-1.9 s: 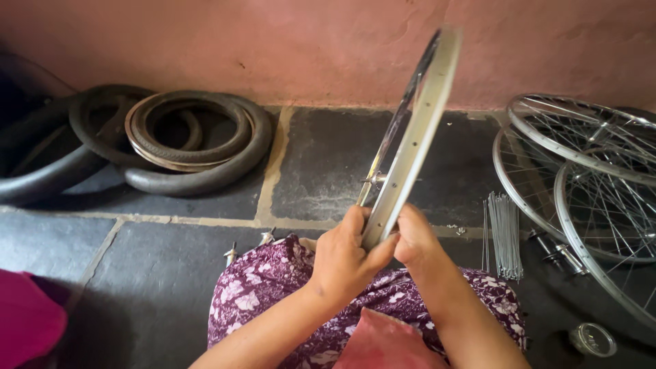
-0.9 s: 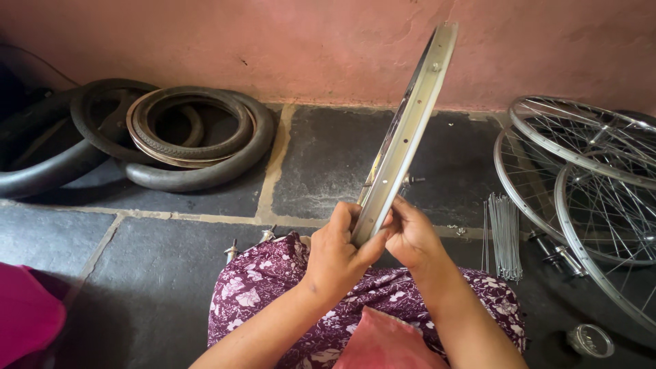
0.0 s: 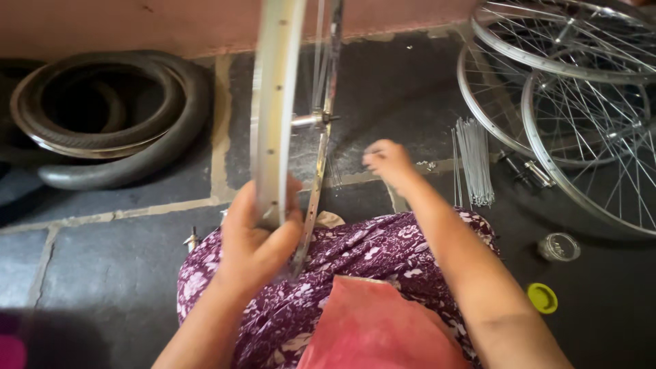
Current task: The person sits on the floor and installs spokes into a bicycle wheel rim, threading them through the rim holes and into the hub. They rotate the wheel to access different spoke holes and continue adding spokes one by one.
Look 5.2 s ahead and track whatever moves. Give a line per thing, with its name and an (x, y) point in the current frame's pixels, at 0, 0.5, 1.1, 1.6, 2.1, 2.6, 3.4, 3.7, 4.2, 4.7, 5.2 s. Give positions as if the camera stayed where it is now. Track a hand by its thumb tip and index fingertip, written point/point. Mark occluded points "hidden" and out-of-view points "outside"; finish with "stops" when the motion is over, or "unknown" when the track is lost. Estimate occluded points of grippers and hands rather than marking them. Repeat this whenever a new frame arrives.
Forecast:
silver bicycle wheel rim with hub: (292, 123) (278, 99) (280, 83) (283, 79) (289, 73) (292, 96) stops
small metal spoke nipple: hidden hidden hidden hidden (385, 149) hidden hidden (292, 235) (294, 234) hidden hidden
left hand: (295, 217)/(292, 188) (282, 178)/(277, 162) (287, 167)/(284, 155) (291, 171)/(290, 154) (314, 179)/(307, 163) (326, 207)/(310, 187) (321, 216)/(305, 190) (321, 219)/(311, 199) (321, 221)/(310, 200) (323, 216)/(310, 199) (322, 222)/(309, 202)
right hand: (365, 155)/(364, 152) (434, 167)/(434, 163) (426, 166)/(430, 160) (426, 166)/(430, 161) (387, 148)/(385, 142) (298, 219)/(287, 208) (290, 248)/(280, 219) (281, 235)/(291, 211) (294, 246)/(290, 222) (285, 238)/(287, 232) (279, 244)/(291, 231)

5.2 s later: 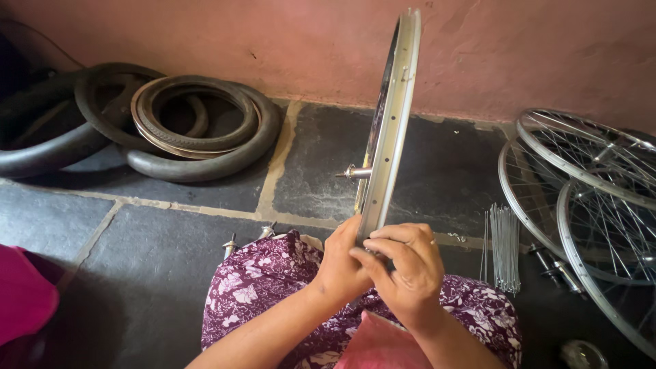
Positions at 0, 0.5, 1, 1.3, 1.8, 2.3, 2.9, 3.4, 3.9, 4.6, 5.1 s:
silver bicycle wheel rim with hub: (385, 146) (385, 146) (385, 152) (385, 150) (376, 139) (392, 121) (391, 146) (391, 148) (393, 149) (392, 139) (383, 141)
thin metal spoke: hidden hidden hidden hidden (381, 210) (387, 201) hidden hidden hidden hidden (394, 165)
left hand: (382, 247)/(376, 228) (382, 246)/(375, 231) (375, 254)/(375, 229) (375, 252)/(372, 236) (380, 179)/(369, 151) (380, 212)/(371, 203) (423, 233)/(380, 219) (418, 234)/(377, 226) (400, 238)/(398, 203) (391, 226)/(393, 207) (386, 213)/(385, 204)
right hand: (354, 250)/(371, 240) (354, 248)/(369, 244) (399, 204)/(405, 196) (380, 192)/(384, 196) (379, 198)/(381, 200) (386, 203)/(375, 204) (386, 193)/(374, 196) (385, 188)/(375, 193) (386, 196)/(373, 199) (463, 230)/(468, 223) (464, 234)/(465, 231)

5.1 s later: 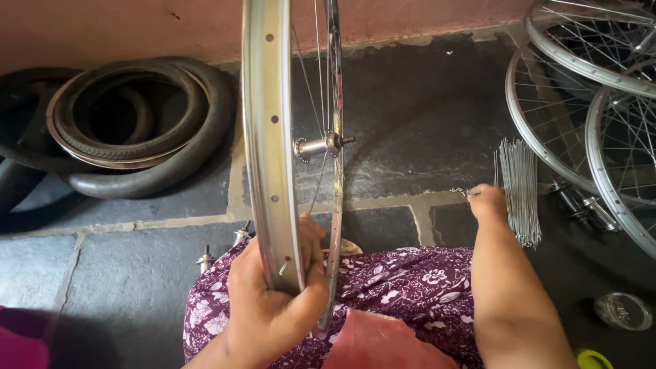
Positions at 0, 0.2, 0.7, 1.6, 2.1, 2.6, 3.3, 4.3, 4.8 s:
silver bicycle wheel rim with hub: (292, 152) (293, 143) (302, 118) (294, 161) (294, 152) (296, 149) (299, 151) (298, 155) (296, 156)
small metal spoke nipple: hidden hidden (454, 183) hidden hidden hidden (288, 335) (285, 344) (283, 349)
left hand: (316, 268)/(308, 261) (315, 268)/(304, 261) (324, 259)/(316, 242) (325, 298)/(314, 274) (323, 297)/(311, 276) (330, 298)/(315, 277) (330, 301)/(318, 280) (330, 304)/(318, 286) (322, 311)/(315, 295)
right hand: (467, 192)/(468, 188) (459, 188)/(462, 186) (446, 178)/(449, 176) (297, 342)/(265, 358) (305, 365)/(268, 360) (280, 340)/(275, 339) (291, 341)/(286, 329) (273, 349)/(276, 350) (297, 342)/(310, 338)

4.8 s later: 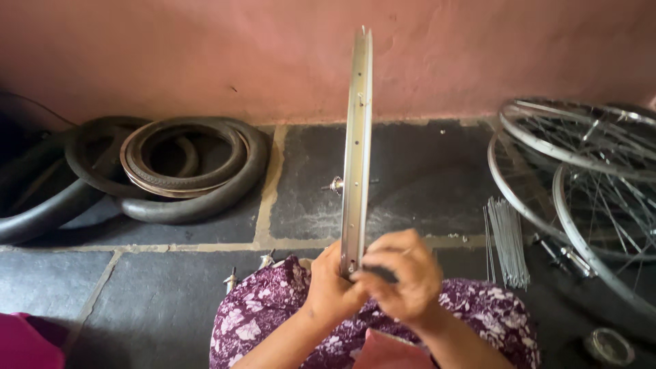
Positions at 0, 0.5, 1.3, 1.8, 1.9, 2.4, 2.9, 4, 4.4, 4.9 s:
silver bicycle wheel rim with hub: (357, 164) (351, 170) (357, 136) (375, 144) (374, 148) (390, 169) (388, 169) (384, 177) (371, 172) (348, 157)
thin metal spoke: hidden hidden (369, 207) (393, 207) (397, 210) hidden hidden hidden hidden (365, 180)
small metal spoke nipple: (352, 269) (342, 280) hidden hidden hidden hidden hidden hidden hidden hidden
left hand: (365, 270)/(362, 257) (358, 277)/(356, 263) (357, 222)/(339, 199) (370, 218)/(361, 205) (372, 220)/(362, 207) (380, 262)/(367, 242) (379, 264)/(359, 245) (368, 275)/(374, 232) (368, 266)/(371, 242) (350, 239)/(345, 217)
right hand: (359, 267)/(370, 259) (360, 203)/(368, 205) (367, 224)/(363, 231) (401, 228)/(394, 232) (409, 231)/(401, 234) (392, 239)/(380, 241) (383, 228)/(371, 229) (376, 236)/(358, 239) (453, 240)/(456, 234) (463, 238)/(465, 228)

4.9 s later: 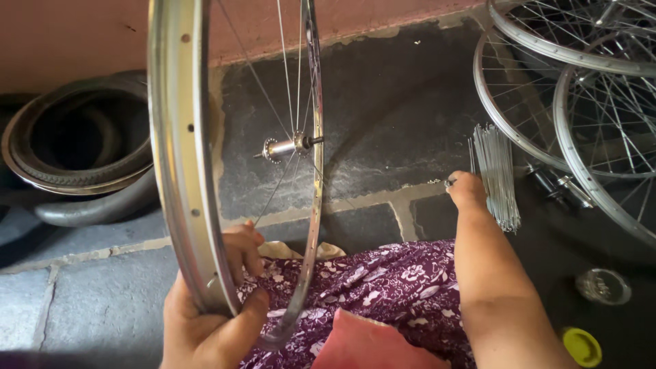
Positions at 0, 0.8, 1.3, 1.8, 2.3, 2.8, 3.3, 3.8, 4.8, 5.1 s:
silver bicycle wheel rim with hub: (238, 159) (247, 151) (251, 184) (240, 198) (246, 184) (249, 184) (251, 178) (255, 182) (257, 180) (255, 199)
small metal spoke nipple: hidden (417, 179) outside outside hidden hidden hidden hidden hidden (273, 345)
left hand: (262, 297)/(243, 272) (287, 293)/(271, 244) (297, 338)/(279, 308) (300, 351)/(276, 333) (301, 353)/(282, 321) (302, 349)/(285, 321) (305, 351)/(287, 321) (304, 349)/(293, 321) (304, 341)/(290, 308) (290, 353)/(286, 315)
right hand: (445, 186)/(447, 174) (417, 180)/(414, 175) outside outside outside outside outside outside outside (319, 321)/(323, 284)

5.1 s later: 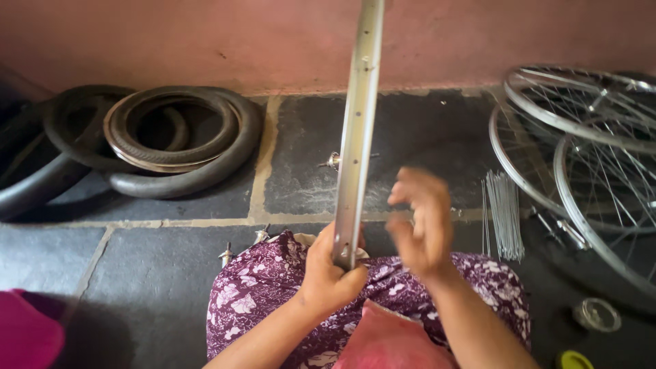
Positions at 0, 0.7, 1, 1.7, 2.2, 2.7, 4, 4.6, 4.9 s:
silver bicycle wheel rim with hub: (355, 149) (356, 138) (355, 119) (375, 112) (375, 132) (381, 136) (354, 151) (336, 127) (343, 124)
thin metal spoke: hidden (360, 210) (361, 211) (386, 181) hidden hidden (365, 178) (357, 156) (360, 155)
left hand: (355, 262)/(360, 230) (354, 264)/(358, 232) (351, 189)/(343, 150) (375, 202)/(363, 185) (381, 224)/(362, 211) (384, 235)/(358, 223) (350, 244)/(354, 206) (341, 224)/(340, 193) (343, 223)/(344, 192)
right hand: (393, 218)/(401, 193) (361, 170)/(367, 180) (355, 195)/(358, 206) (395, 207)/(385, 212) (384, 195)/(376, 200) (377, 192)/(364, 196) (438, 217)/(443, 211) (454, 213)/(463, 208) (457, 208)/(462, 207)

